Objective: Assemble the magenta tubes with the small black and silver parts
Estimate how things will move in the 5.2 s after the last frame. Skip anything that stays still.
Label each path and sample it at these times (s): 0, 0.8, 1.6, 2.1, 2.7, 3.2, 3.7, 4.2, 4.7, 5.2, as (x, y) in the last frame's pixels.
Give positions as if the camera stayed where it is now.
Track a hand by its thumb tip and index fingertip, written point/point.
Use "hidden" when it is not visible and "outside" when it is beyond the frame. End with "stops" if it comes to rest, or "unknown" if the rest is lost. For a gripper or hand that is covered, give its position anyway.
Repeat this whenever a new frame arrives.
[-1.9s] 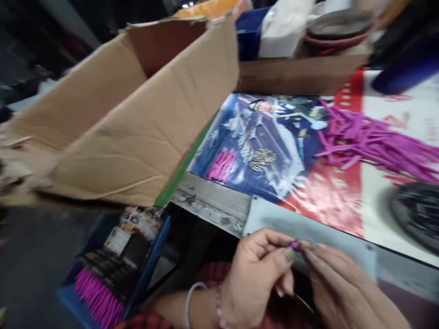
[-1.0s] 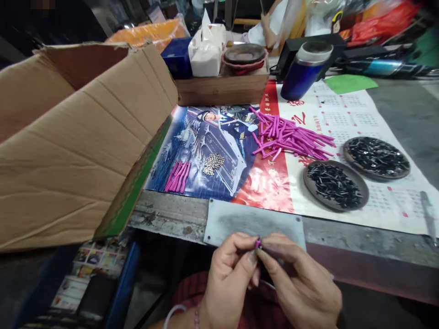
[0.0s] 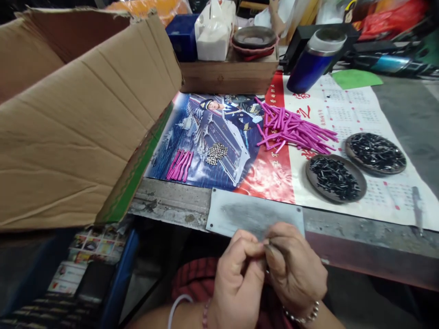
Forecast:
magenta tube: (265, 245) (262, 247) (260, 245) (257, 252) (263, 257) (268, 256) (276, 259) (268, 258) (264, 252) (261, 255)
left hand: (261, 253)/(270, 266) (253, 252)/(265, 255) (251, 253)/(262, 257) (250, 260)/(259, 263) (254, 264)/(265, 265) (263, 264)/(273, 270) (268, 267)/(279, 268) (264, 262)/(270, 264) (258, 262)/(265, 262) (257, 263)/(264, 264)
right hand: (271, 241)/(264, 252) (262, 249)/(257, 253) (264, 243)/(257, 255) (262, 244)/(261, 269) (263, 262)/(260, 275) (272, 255)/(266, 271) (276, 260)/(275, 285) (268, 261)/(272, 254) (268, 258)/(266, 258) (268, 252)/(261, 264)

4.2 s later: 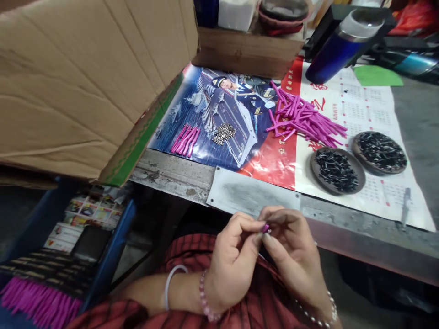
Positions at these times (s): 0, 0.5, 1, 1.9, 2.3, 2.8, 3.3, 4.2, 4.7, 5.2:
magenta tube: (265, 228) (261, 224) (258, 227) (225, 197) (250, 204) (285, 212) (277, 228) (266, 236) stops
left hand: (261, 232)/(267, 234) (254, 231)/(262, 232) (253, 234)/(260, 234) (216, 203)/(229, 204) (262, 208)/(273, 215) (283, 214)/(289, 217) (271, 235)/(278, 228) (260, 242)/(268, 243) (256, 244)/(267, 248) (256, 242)/(265, 251)
right hand: (266, 230)/(270, 225) (263, 230)/(262, 229) (264, 224)/(257, 234) unknown

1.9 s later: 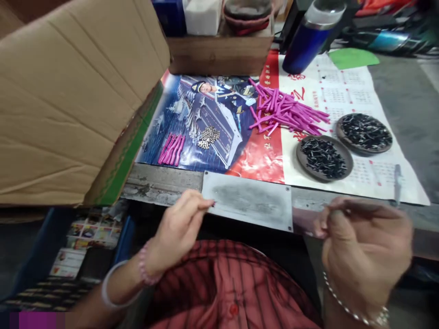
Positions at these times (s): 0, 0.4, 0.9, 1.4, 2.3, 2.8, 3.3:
magenta tube: (213, 203) (238, 206) (273, 210) (264, 228) (255, 237) stops
left hand: (205, 211)/(217, 209) (253, 207)/(265, 213) (271, 212)/(277, 214) (258, 236)/(265, 228) (251, 244)/(258, 244) (247, 246)/(257, 249) (248, 244)/(257, 252)

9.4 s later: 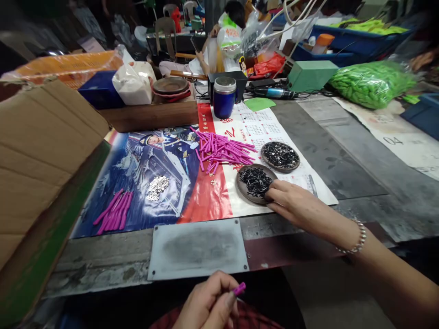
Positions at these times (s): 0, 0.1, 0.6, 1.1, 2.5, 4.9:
magenta tube: (239, 290) (240, 290) (240, 301) (231, 321) hidden (190, 277)
left hand: (238, 289)/(240, 302) (237, 290)/(241, 303) (232, 305)/(240, 311) (226, 327)/outside (187, 318)/(201, 306) (184, 285)/(201, 270)
right hand: (269, 201)/(271, 205) (268, 201)/(271, 204) (249, 280)/(256, 290) (235, 319)/outside (198, 297)/(217, 312) (216, 282)/(193, 281)

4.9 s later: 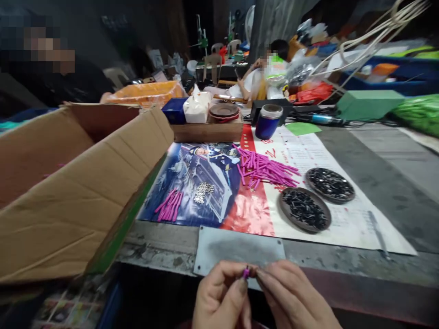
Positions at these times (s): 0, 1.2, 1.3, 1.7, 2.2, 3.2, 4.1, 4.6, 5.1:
magenta tube: (246, 273) (253, 273) (252, 274) (252, 273) (255, 283) (221, 284) (227, 275) (240, 281) (241, 278)
left hand: (245, 277)/(252, 273) (249, 282)/(257, 283) (249, 284)/(256, 283) (249, 284)/(257, 297) (251, 295)/(261, 310) (218, 288)/(225, 284) (227, 278)/(227, 279) (237, 285)/(238, 289) (236, 284)/(240, 283)
right hand: (272, 286)/(252, 276) (257, 278)/(254, 279) (257, 278)/(253, 281) (258, 273)/(254, 282) (260, 276)/(255, 295) unknown

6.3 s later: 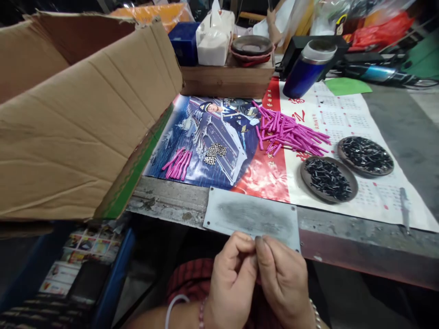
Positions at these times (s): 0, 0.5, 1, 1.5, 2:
left hand: (256, 251)/(261, 260) (252, 255)/(261, 258) (247, 249)/(256, 251) (257, 252)/(265, 261) (250, 254)/(259, 255)
right hand: (259, 241)/(260, 268) (265, 240)/(264, 273) (251, 253)/(251, 248) (265, 240)/(261, 251) (253, 245)/(256, 269)

